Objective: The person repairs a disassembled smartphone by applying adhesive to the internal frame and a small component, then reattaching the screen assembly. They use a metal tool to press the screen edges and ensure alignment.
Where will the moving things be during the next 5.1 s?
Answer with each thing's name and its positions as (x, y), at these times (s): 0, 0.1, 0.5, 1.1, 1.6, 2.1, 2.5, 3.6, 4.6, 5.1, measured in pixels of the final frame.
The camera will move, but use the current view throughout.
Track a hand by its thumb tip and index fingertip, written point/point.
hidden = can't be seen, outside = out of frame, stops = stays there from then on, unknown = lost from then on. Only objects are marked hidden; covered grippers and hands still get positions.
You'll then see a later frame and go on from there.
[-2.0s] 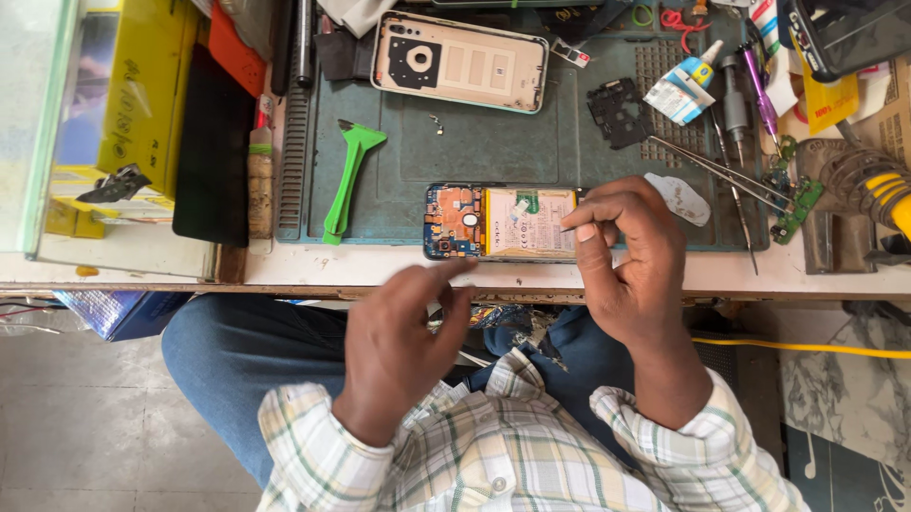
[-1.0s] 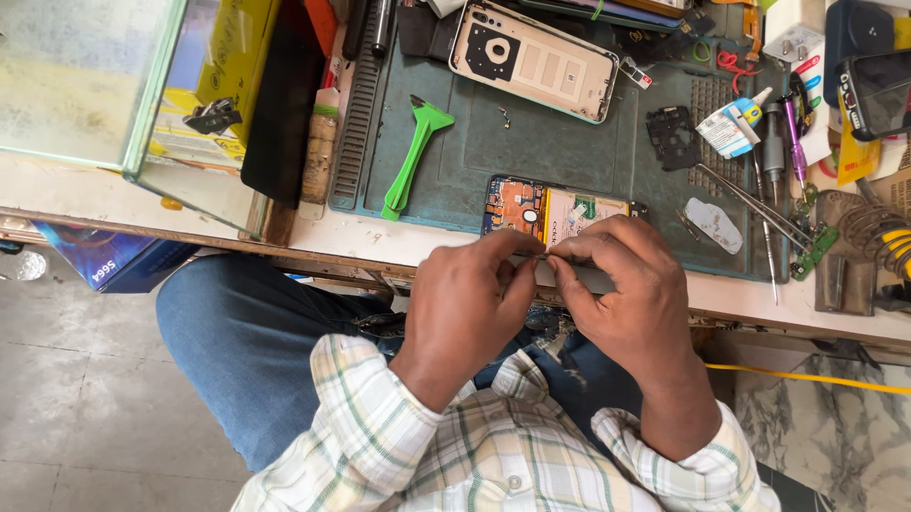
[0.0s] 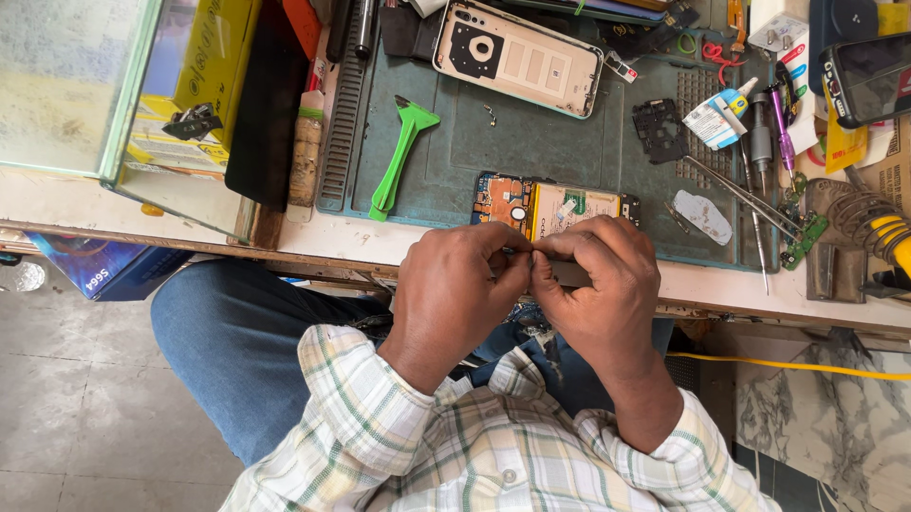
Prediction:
opened smartphone with exposed battery: (555, 215) (556, 216) (556, 217) (559, 213) (564, 205) (554, 198) (553, 194) (553, 199) stops
left hand: (526, 258)/(520, 245) (528, 260)/(519, 246) (530, 259)/(521, 245) (497, 244)/(474, 178) (490, 241)/(473, 180) (471, 225)/(464, 170) (519, 244)/(522, 211) (528, 238)/(520, 226) stops
right hand: (531, 256)/(548, 250) (532, 256)/(549, 250) (540, 254)/(551, 244) (577, 264)/(593, 194) (585, 260)/(601, 195) (572, 254)/(580, 181) (564, 244)/(566, 231) (535, 238)/(547, 229) (540, 236)/(550, 233) (538, 243)/(546, 232)

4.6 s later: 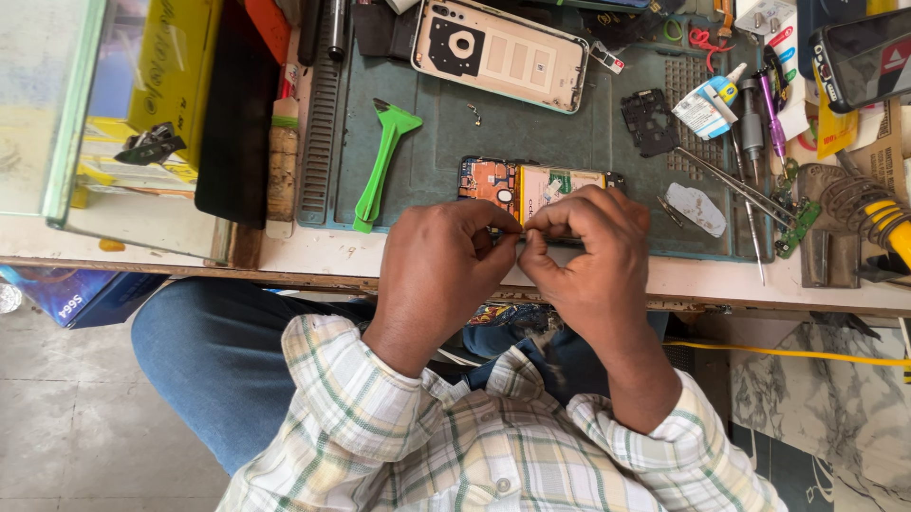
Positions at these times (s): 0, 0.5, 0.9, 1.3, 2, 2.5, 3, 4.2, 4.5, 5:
thin small metal strip: (669, 212) (669, 212) (669, 212) (669, 212) (669, 212) (669, 212) (673, 204) (598, 210) (532, 225) (530, 226)
right hand: (530, 235)/(540, 232) (528, 243)/(535, 231) (526, 242)/(536, 231) (527, 241)/(535, 230) (537, 235)/(539, 220) (699, 214)/(710, 196) (675, 219)/(690, 214) (606, 226)/(610, 201) (552, 236)/(551, 215) (548, 234)/(546, 218)

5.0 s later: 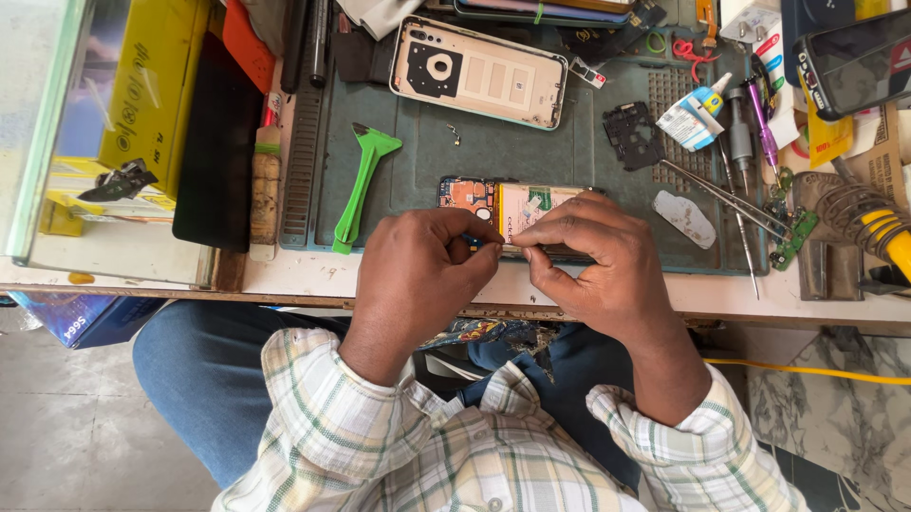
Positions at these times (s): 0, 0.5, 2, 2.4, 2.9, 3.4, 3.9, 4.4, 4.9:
right hand: (528, 253)/(525, 237) (526, 251)/(522, 237) (527, 253)/(519, 239) (524, 254)/(517, 239) (521, 253)/(518, 242) (540, 254)/(525, 242) (506, 257)/(522, 249) (497, 253)/(519, 248) (524, 263)/(538, 257)

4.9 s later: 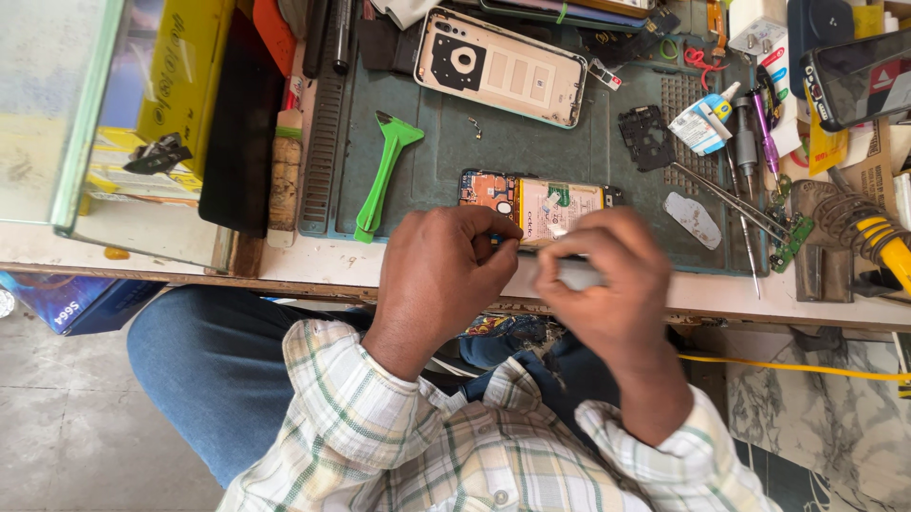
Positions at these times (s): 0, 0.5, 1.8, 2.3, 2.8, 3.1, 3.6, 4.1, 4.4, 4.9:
opened smartphone with exposed battery: (541, 210) (561, 210) (561, 210) (561, 210) (561, 210) (561, 210) (561, 210) (551, 202) (560, 192) (567, 179)
blue and white glue tube: (703, 122) (703, 122) (527, 360) (553, 351) (553, 365) (558, 364) (605, 298) (611, 283) (618, 273) (641, 226)
small white glue cap: (732, 90) (732, 90) (543, 319) (532, 336) (512, 360) (474, 309) (406, 218) (383, 102) stops
thin small metal strip: (532, 247) (657, 218) (679, 216) (679, 216) (679, 216) (679, 216) (679, 216) (679, 216) hidden hidden
left hand: (514, 244)/(509, 232) (502, 244)/(516, 229) (549, 412)/(541, 366) (526, 375)/(514, 337) (525, 360)/(489, 369) (525, 359)/(487, 362) (409, 211)/(417, 205) (480, 251)/(474, 153) (500, 223)/(472, 162) (514, 195)/(476, 155)
right hand: (546, 255)/(561, 250) (667, 227)/(675, 214) (543, 399)/(550, 375) (560, 376)/(558, 341) (551, 388)/(549, 359) (554, 383)/(557, 355) (606, 321)/(613, 292) (605, 310)/(621, 281) (611, 299)/(631, 270) (632, 243)/(664, 214)

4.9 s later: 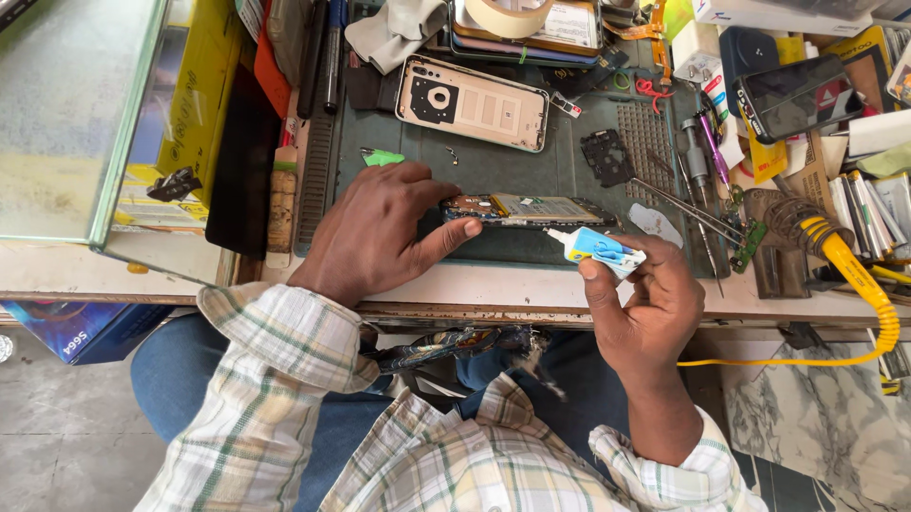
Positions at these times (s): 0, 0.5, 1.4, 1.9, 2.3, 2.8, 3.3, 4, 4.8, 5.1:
blue and white glue tube: (601, 250) (575, 246) (563, 245) (564, 244) (561, 244) (568, 244) (566, 243) (575, 245) (550, 249) (549, 251)
right hand: (589, 265)/(615, 238) (563, 257)/(587, 235) (553, 255)/(576, 244) (554, 254)/(578, 243) (553, 254)/(576, 247) (558, 254)/(583, 249) (557, 255)/(580, 247) (564, 256)/(588, 252) (541, 260)/(570, 255) (539, 261)/(571, 259)

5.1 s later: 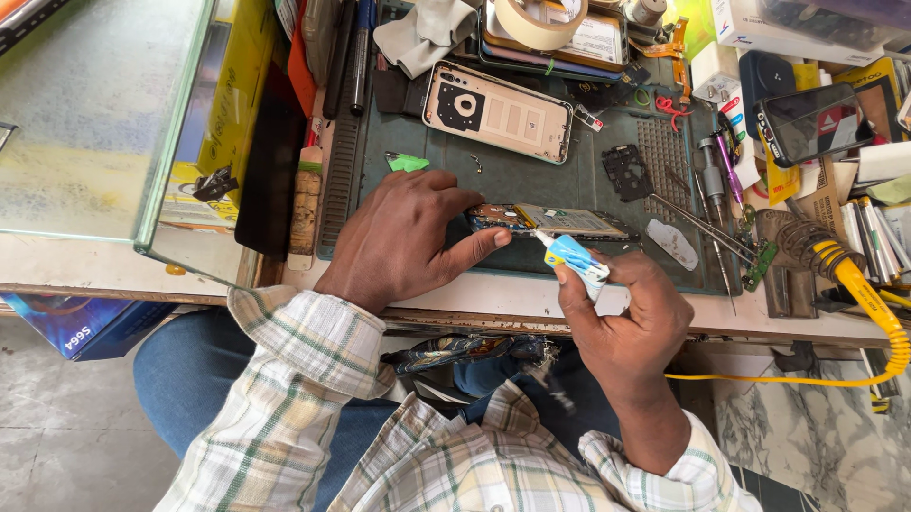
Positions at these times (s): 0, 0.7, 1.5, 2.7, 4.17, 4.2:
opened smartphone with exposed battery: (549, 222) (551, 222) (550, 223) (542, 228) (568, 245) (568, 245)
blue and white glue tube: (575, 260) (579, 260) (580, 258) (647, 259) (547, 390) (544, 389)
small white glue cap: (391, 155) (391, 155) (391, 155) (391, 155) (466, 341) (467, 339)
left hand: (511, 240)/(471, 203) (511, 240)/(471, 205) (512, 240)/(473, 207) (508, 251)/(473, 201) (454, 327)/(464, 305) (454, 326)/(465, 304)
right hand: (565, 270)/(597, 270) (568, 268)/(602, 272) (571, 267)/(599, 260) (634, 271)/(658, 261) (541, 412)/(566, 378) (536, 414)/(562, 381)

